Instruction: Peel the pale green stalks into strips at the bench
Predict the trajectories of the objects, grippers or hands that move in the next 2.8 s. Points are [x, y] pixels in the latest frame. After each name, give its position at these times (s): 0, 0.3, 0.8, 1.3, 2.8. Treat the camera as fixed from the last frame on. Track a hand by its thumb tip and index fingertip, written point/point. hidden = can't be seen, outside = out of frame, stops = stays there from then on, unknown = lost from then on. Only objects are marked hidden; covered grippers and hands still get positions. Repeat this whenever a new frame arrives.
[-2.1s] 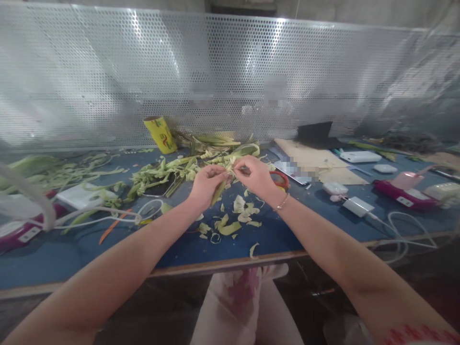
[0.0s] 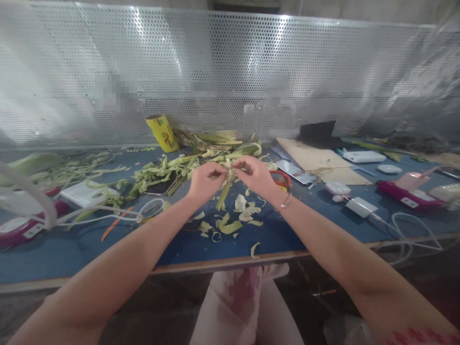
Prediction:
pale green stalk: [226, 187] [226, 187] [225, 188] [226, 187] [216, 171]
red and yellow handled scissors: [281, 179] [281, 179] [281, 179] [281, 179] [262, 169]
left hand: [223, 175]/[226, 174] [222, 175]/[225, 175] [225, 177]/[227, 174] [233, 176]/[227, 171] [221, 171]/[212, 166]
right hand: [235, 170]/[233, 168] [233, 173]/[234, 176] [235, 173]/[235, 175] [234, 171]/[233, 173] [266, 175]/[268, 173]

